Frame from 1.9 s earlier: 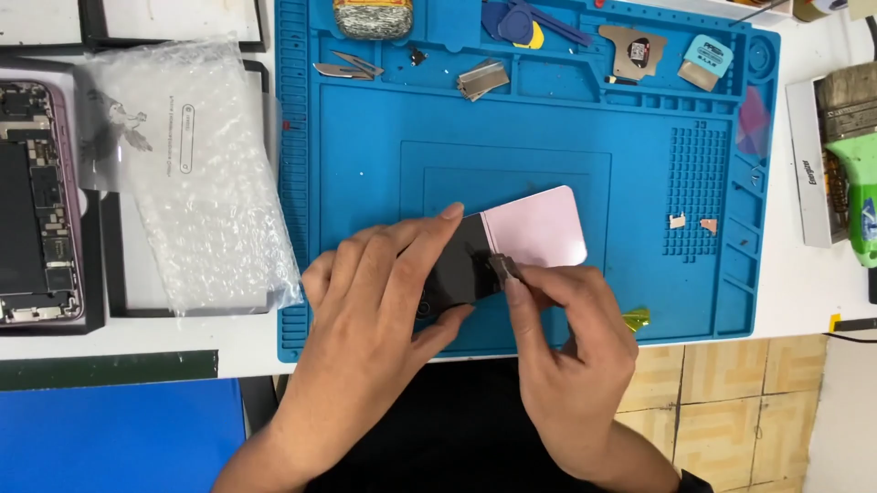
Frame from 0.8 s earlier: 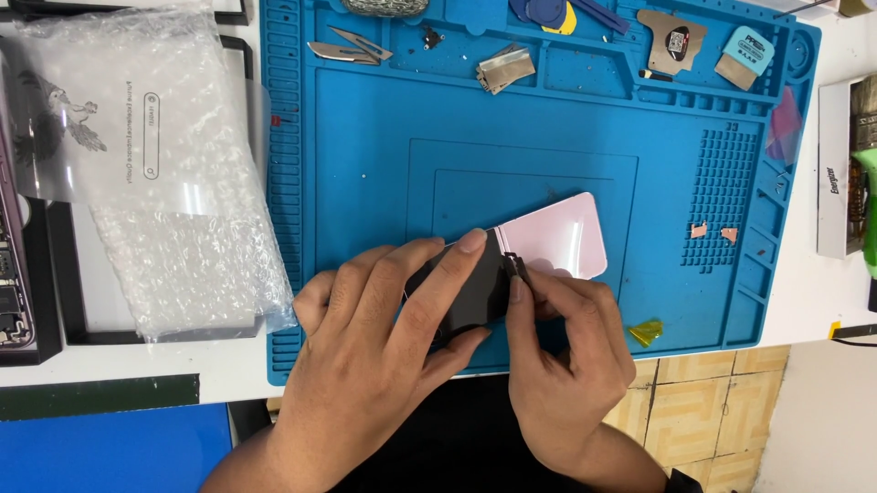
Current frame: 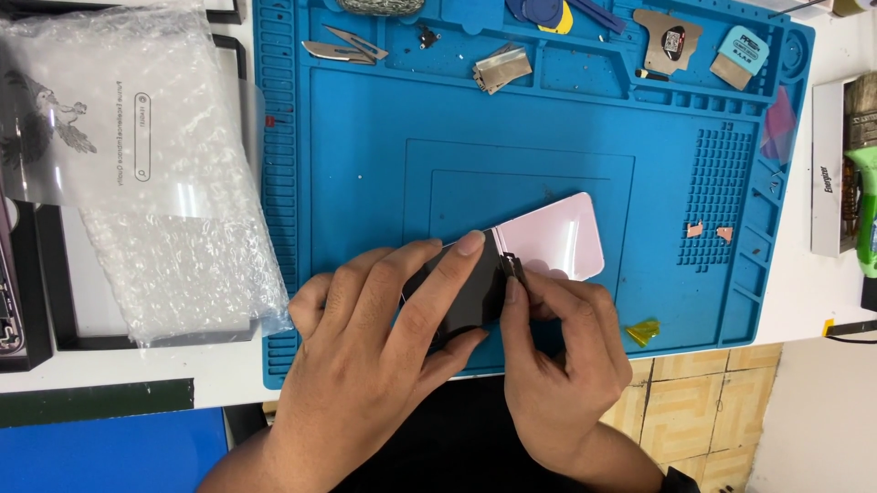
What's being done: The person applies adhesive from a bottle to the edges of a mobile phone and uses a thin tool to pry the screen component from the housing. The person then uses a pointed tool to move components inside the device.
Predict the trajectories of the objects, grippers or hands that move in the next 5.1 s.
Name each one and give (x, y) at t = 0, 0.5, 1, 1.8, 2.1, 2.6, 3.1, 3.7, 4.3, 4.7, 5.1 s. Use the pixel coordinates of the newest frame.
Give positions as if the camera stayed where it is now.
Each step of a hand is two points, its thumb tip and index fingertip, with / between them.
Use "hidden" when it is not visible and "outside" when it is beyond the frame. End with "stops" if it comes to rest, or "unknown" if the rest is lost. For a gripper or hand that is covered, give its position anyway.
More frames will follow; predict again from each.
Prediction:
pink flip phone: (500, 262) (499, 262) (499, 264) (504, 264) (516, 266) (521, 270) (518, 273) (521, 272) (526, 280) (524, 296) (515, 294)
thin razor blade: (513, 267) (509, 266) (509, 267) (516, 268) (524, 269) (531, 273) (528, 277) (531, 288) (522, 284) (524, 301) (519, 299)
small squeeze bottle with yellow label: hidden hidden hidden hidden hidden hidden hidden hidden hidden outside (656, 171)
left hand: (486, 316)/(466, 243) (487, 314)/(472, 239) (490, 320)/(475, 240) (479, 332)/(474, 238) (473, 342)/(495, 247) (479, 339)/(520, 242) (478, 358)/(511, 259) (479, 349)/(515, 269) (490, 362)/(516, 271) (473, 385)/(506, 284) (458, 384)/(505, 275)
right hand: (518, 281)/(526, 274) (514, 281)/(523, 280) (515, 280)/(519, 278) (526, 280)/(528, 274) (534, 279)/(544, 272) (532, 285)/(550, 274) (533, 290)/(552, 276) (528, 292)/(552, 279) (557, 315)/(586, 288) (667, 34)/outside outside/(607, 12)

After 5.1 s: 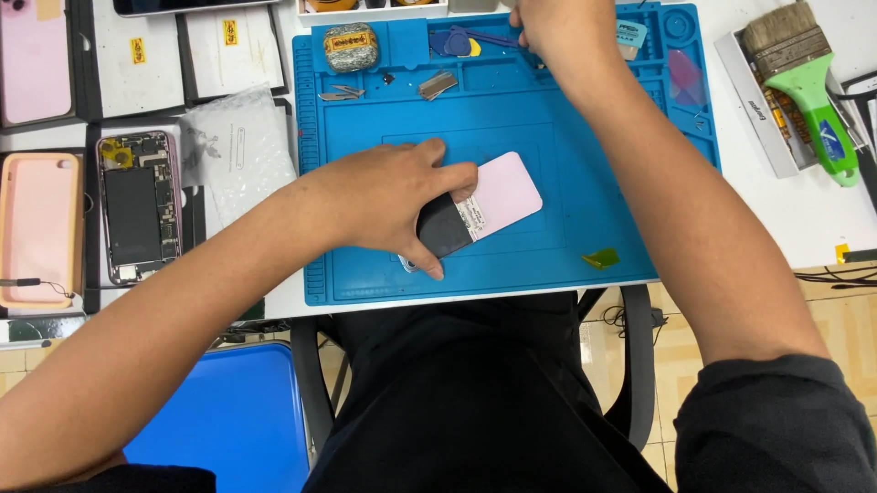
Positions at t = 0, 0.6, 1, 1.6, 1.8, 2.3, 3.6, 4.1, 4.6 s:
small squeeze bottle with yellow label: (524, 94) (525, 273) (523, 290) (524, 288) (533, 274) hidden hidden hidden hidden
left hand: (437, 285)/(460, 200) (438, 281)/(467, 188) (439, 283)/(465, 199) (438, 285)/(467, 202) (437, 284)/(463, 205) (436, 282)/(460, 203) (438, 282)/(477, 189) (434, 285)/(475, 193) (488, 232)/(487, 200)
right hand: outside/(515, 27) (513, 297)/(523, 257) (502, 294)/(511, 264) (500, 292)/(507, 267) (516, 278)/(518, 251) outside (472, 209)/(478, 192) (477, 214)/(482, 196) (471, 215)/(489, 179)

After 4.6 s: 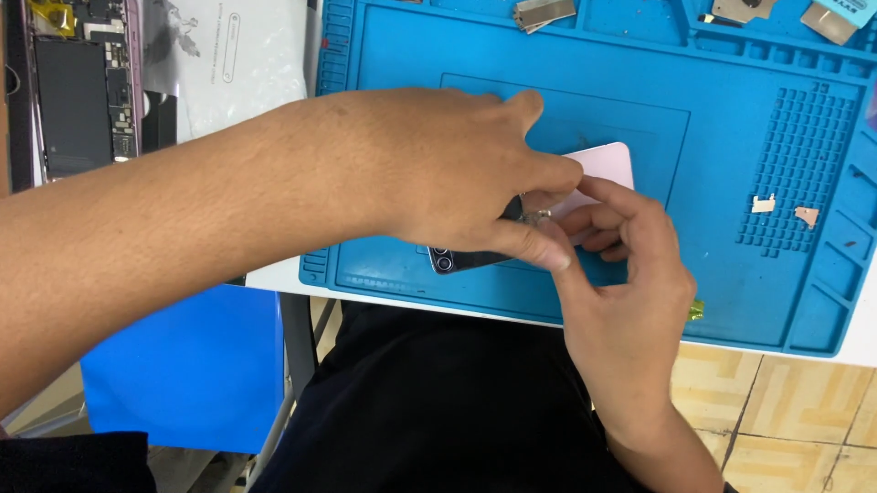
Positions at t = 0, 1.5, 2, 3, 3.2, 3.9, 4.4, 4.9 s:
pink flip phone: (532, 208) (531, 193) (532, 193) (545, 261) (582, 285) (609, 257) (610, 269) (612, 275)
thin razor blade: (537, 219) outside stops
left hand: (561, 265)/(563, 202) (440, 273)/(523, 194) (449, 275)/(521, 178) (490, 353)/(559, 164) (533, 395)/(530, 189) (648, 358)/(560, 219) (622, 363)/(538, 293) (617, 365)/(526, 308)
right hand: (540, 228)/(583, 185) outside outside (568, 303)/(555, 182) (638, 320)/(643, 182) (711, 301)/(723, 141) (698, 295)/(697, 141) (700, 299)/(707, 152)

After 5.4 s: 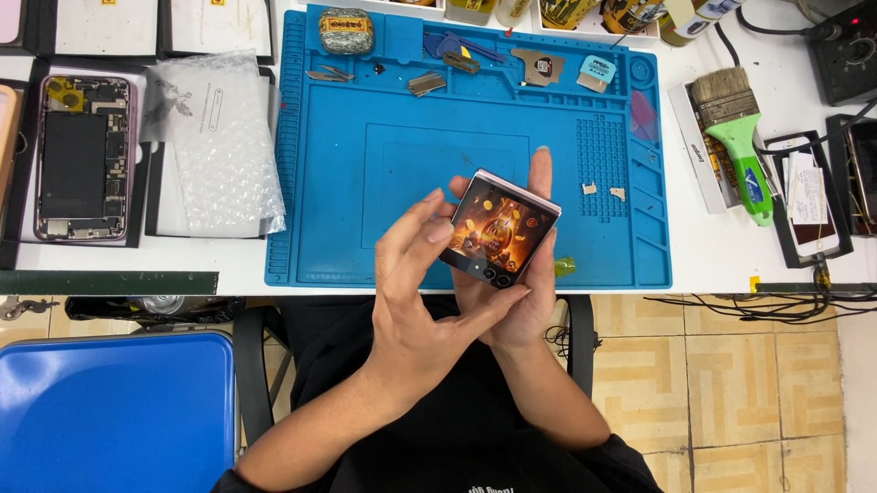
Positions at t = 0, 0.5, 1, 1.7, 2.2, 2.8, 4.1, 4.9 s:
pink flip phone: (499, 229) (501, 242) (467, 236) (423, 225) (436, 221) (434, 206) (427, 197) (425, 194)
thin razor blade: (460, 63) (460, 63) (460, 63) (460, 63) (467, 67) (474, 51) (438, 190) (438, 188)
left hand: (519, 288)/(441, 233) (475, 274)/(486, 221) (457, 271)/(470, 185) (395, 265)/(445, 188) (358, 242)/(469, 192) (447, 244)/(439, 139) (445, 245)/(402, 147) (446, 237)/(401, 144)
right hand: (548, 233)/(541, 157) (554, 238)/(527, 166) (512, 220)/(465, 168) (667, 127)/(667, 107) (501, 91)/(491, 72) (482, 43)/(486, 43) (451, 189)/(449, 176) (449, 193)/(449, 175)

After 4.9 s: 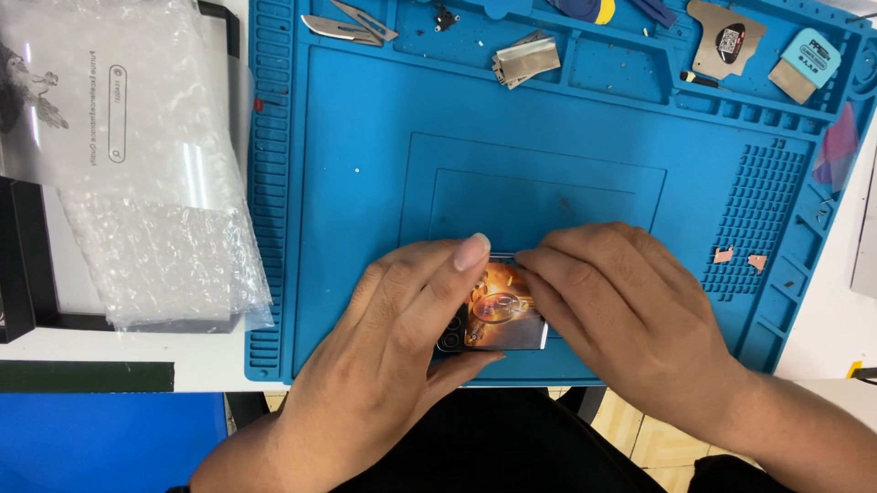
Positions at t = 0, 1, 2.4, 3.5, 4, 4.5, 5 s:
pink flip phone: (493, 304) (479, 298) (480, 301) (499, 309) (516, 332) (511, 354) (507, 352)
thin razor blade: (503, 255) hidden hidden (516, 246) (541, 272) stops
left hand: (507, 344)/(473, 247) (504, 326)/(473, 249) (506, 328)/(477, 249) (509, 349)/(494, 241) (504, 377)/(520, 232) (507, 389)/(498, 247) (508, 379)/(493, 252)
right hand: (525, 283)/(531, 255) (522, 270)/(521, 252) (519, 265)/(519, 254) (536, 252)/(528, 217) (718, 122)/(722, 117) outside (618, 371)/(634, 308)

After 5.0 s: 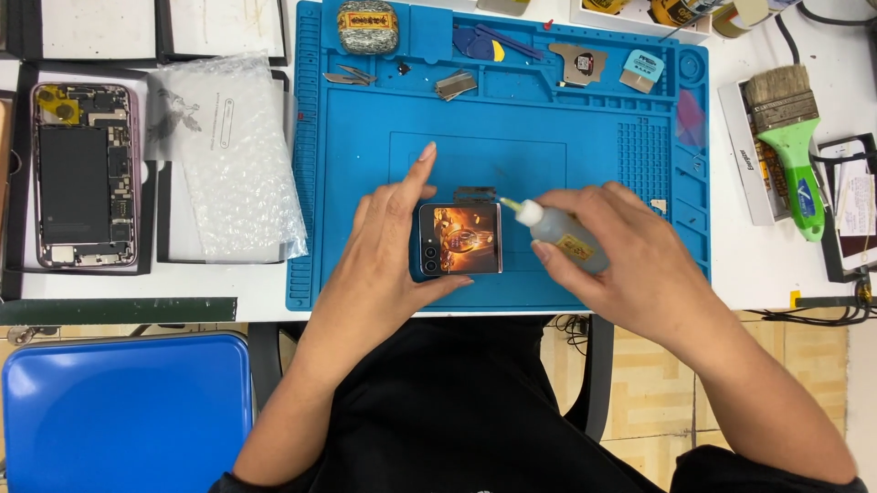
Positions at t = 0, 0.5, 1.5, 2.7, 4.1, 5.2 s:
pink flip phone: (459, 240) (459, 239) (457, 239) (451, 231) (461, 236) (479, 235)
small squeeze bottle with yellow label: (565, 237) (553, 237) outside hidden hidden hidden
left hand: (472, 282)/(430, 153) (474, 283)/(429, 156) (462, 283)/(401, 173) (465, 277)/(404, 177) (463, 282)/(438, 168) (468, 281)/(499, 198)
right hand: (539, 252)/(538, 207) (532, 255)/(531, 208) (573, 10)/outside (464, 204)/(463, 195) (478, 206)/(476, 194) (492, 194)/(483, 198)

